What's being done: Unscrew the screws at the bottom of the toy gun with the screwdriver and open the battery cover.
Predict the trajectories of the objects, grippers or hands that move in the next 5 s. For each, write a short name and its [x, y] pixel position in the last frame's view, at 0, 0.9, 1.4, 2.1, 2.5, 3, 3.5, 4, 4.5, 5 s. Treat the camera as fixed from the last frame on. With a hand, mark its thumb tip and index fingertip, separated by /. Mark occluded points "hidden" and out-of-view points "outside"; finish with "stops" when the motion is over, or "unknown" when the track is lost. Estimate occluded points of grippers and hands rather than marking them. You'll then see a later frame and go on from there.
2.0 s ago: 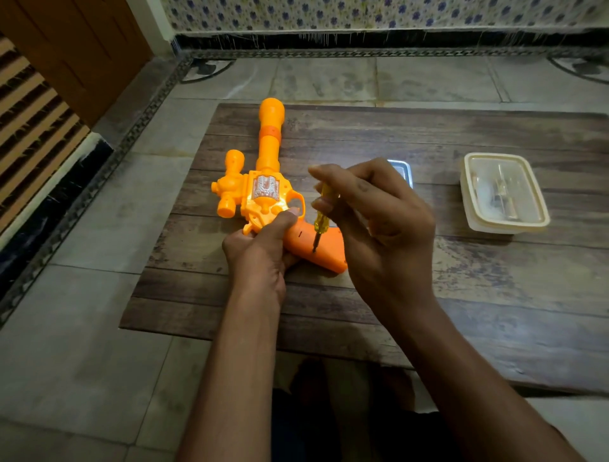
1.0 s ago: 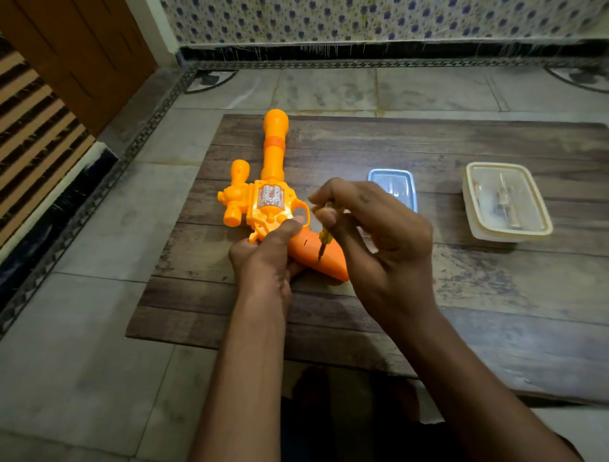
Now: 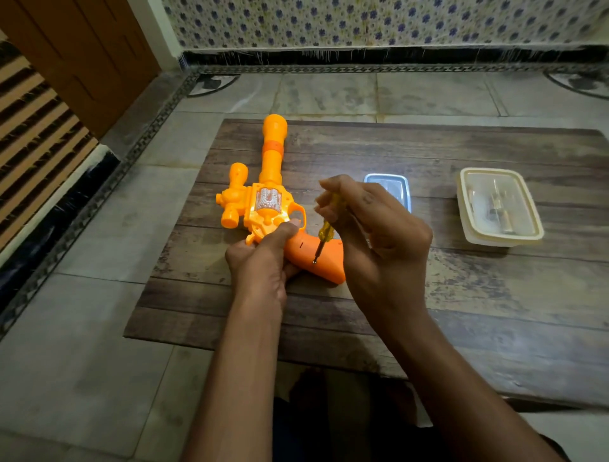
right hand: [336, 210]/[331, 183] [330, 207]/[329, 184] [342, 205]/[331, 183] [331, 207]/[332, 176] [327, 206]/[331, 177] [340, 209]/[334, 175] [328, 206]/[332, 179] [340, 208]/[338, 171] [339, 209]/[341, 169] [338, 207]/[347, 171]

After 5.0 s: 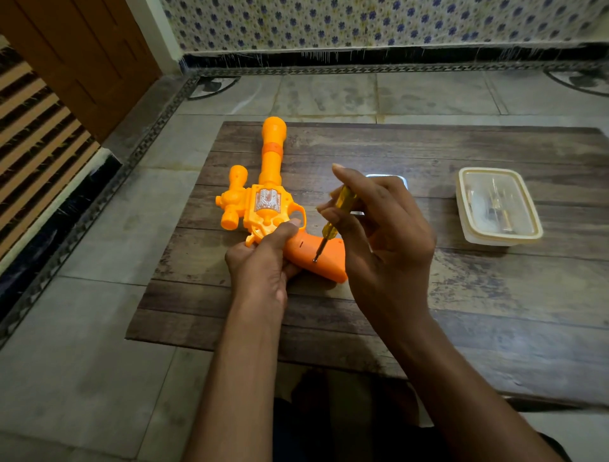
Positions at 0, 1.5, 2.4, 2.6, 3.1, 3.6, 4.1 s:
orange toy gun: [268, 206] [252, 204] [275, 188] [306, 186] [323, 186] [316, 183] [318, 183]
yellow screwdriver: [332, 224] [319, 178] [321, 198] stops
orange battery cover: [321, 257] [303, 256] [302, 253] hidden hidden hidden hidden
small metal screw: [314, 261] [295, 260] [303, 252] hidden hidden hidden hidden
left hand: [301, 225]/[281, 216] [285, 220]/[266, 217] [291, 201]/[286, 239] [331, 201]/[308, 199] [342, 216]/[306, 195] [339, 208]/[300, 195] [342, 208]/[303, 193]
right hand: [336, 208]/[344, 172] [319, 208]/[313, 214] [316, 243]/[307, 228] [320, 251]/[305, 236] [319, 258]/[304, 239] [321, 253]/[304, 236] [318, 269]/[297, 240]

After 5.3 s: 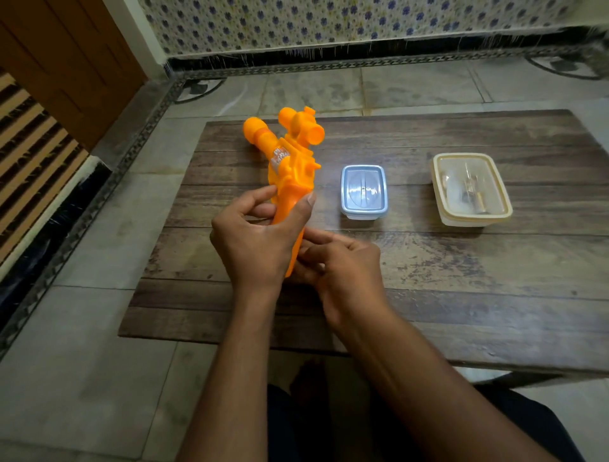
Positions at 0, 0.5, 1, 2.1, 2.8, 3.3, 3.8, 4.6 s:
orange toy gun: [290, 171] [250, 177] [231, 221] [236, 218] [243, 211] [247, 211] stops
orange battery cover: hidden hidden [273, 279] [282, 274] [278, 263] [279, 256] [294, 258] [389, 248]
left hand: [309, 191]/[278, 188] [275, 195]/[275, 214] [254, 249]/[250, 242] [258, 234]/[247, 239] [275, 233]/[265, 226] [279, 235]/[270, 232] [282, 236]/[272, 234] [283, 234]/[266, 229]
right hand: [298, 256]/[287, 230] [309, 244]/[292, 216] [330, 246]/[330, 243] [358, 255]/[375, 275] [292, 279]/[290, 271] [298, 296]/[303, 281] [302, 278]/[304, 279] [401, 253]/[394, 247]

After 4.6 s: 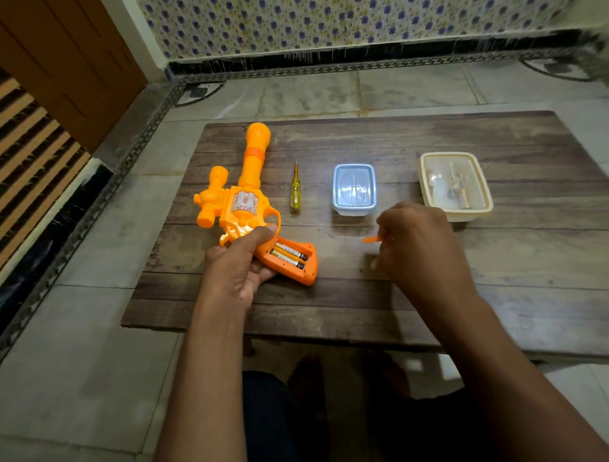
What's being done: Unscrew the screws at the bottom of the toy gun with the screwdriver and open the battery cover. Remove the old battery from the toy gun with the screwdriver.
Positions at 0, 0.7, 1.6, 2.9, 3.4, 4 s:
orange toy gun: [245, 209] [244, 207] [230, 206] [229, 206] [234, 204] [235, 204]
yellow screwdriver: [296, 190] [296, 190] [282, 201] [300, 204] [295, 200] [280, 207]
orange battery cover: [374, 239] [376, 260] stops
AA battery: [291, 251] [289, 251] [273, 250] [272, 250] [280, 249] [280, 247]
AA battery: [286, 259] [285, 258] [269, 259] [267, 258] [275, 257] [276, 254]
left hand: [277, 229]/[261, 224] [275, 228]/[260, 223] [260, 223]/[248, 223] [259, 220]/[245, 219] [262, 222]/[251, 220] [264, 221]/[252, 220]
right hand: [387, 245]/[380, 240] [368, 256]/[370, 238] [301, 217]/[302, 223] [295, 209]/[290, 170] [289, 191]/[310, 163] [270, 203]/[286, 178]

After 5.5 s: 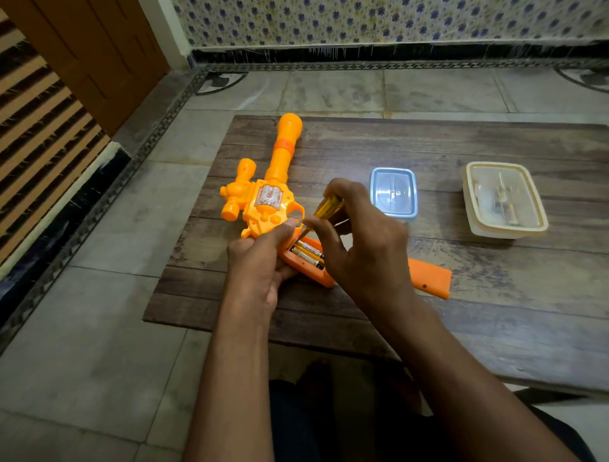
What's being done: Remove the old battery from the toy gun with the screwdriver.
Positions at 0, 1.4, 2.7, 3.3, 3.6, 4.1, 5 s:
yellow screwdriver: [319, 216] [285, 175] [314, 163] [319, 178] [352, 205] [337, 220] [333, 221]
AA battery: [309, 249] [314, 244] hidden [325, 196] stops
right hand: [312, 212]/[331, 192] [273, 166]/[276, 144] [323, 182]/[319, 169] [325, 189]/[324, 184] [346, 211]/[344, 197] [338, 225]/[334, 197] [331, 221]/[333, 194]

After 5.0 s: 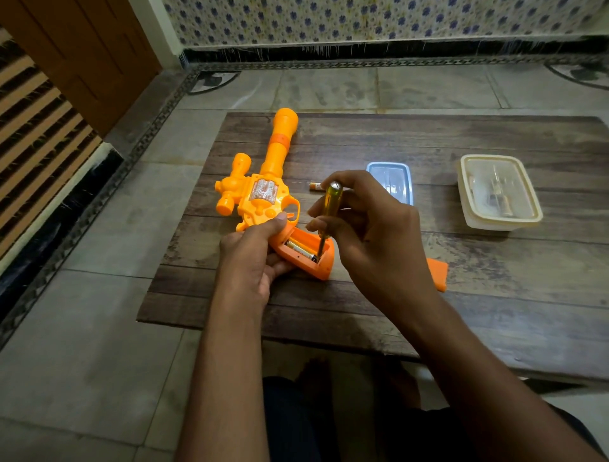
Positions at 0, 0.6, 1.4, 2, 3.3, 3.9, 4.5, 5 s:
orange toy gun: [264, 197] [264, 196] [262, 197] [263, 197] [268, 176] [243, 181] [241, 178] [265, 163]
yellow screwdriver: [328, 215] [340, 223] [345, 207] [336, 224] [322, 171] [294, 154] [285, 166] [294, 158]
AA battery: [301, 251] [301, 251] [312, 250] [311, 223] [320, 195] [333, 191] stops
left hand: [288, 217]/[278, 217] [287, 218]/[279, 217] [288, 220]/[279, 216] [289, 220]/[282, 217] [289, 197]/[280, 218] [265, 204]/[260, 202] [262, 201]/[259, 197] [280, 194]/[275, 187]
right hand: [327, 215]/[328, 188] [333, 228]/[341, 208] [332, 219]/[334, 196] [336, 232]/[333, 222] [325, 183]/[325, 174] [302, 175]/[287, 175] [291, 176]/[275, 164] [298, 222]/[284, 222]

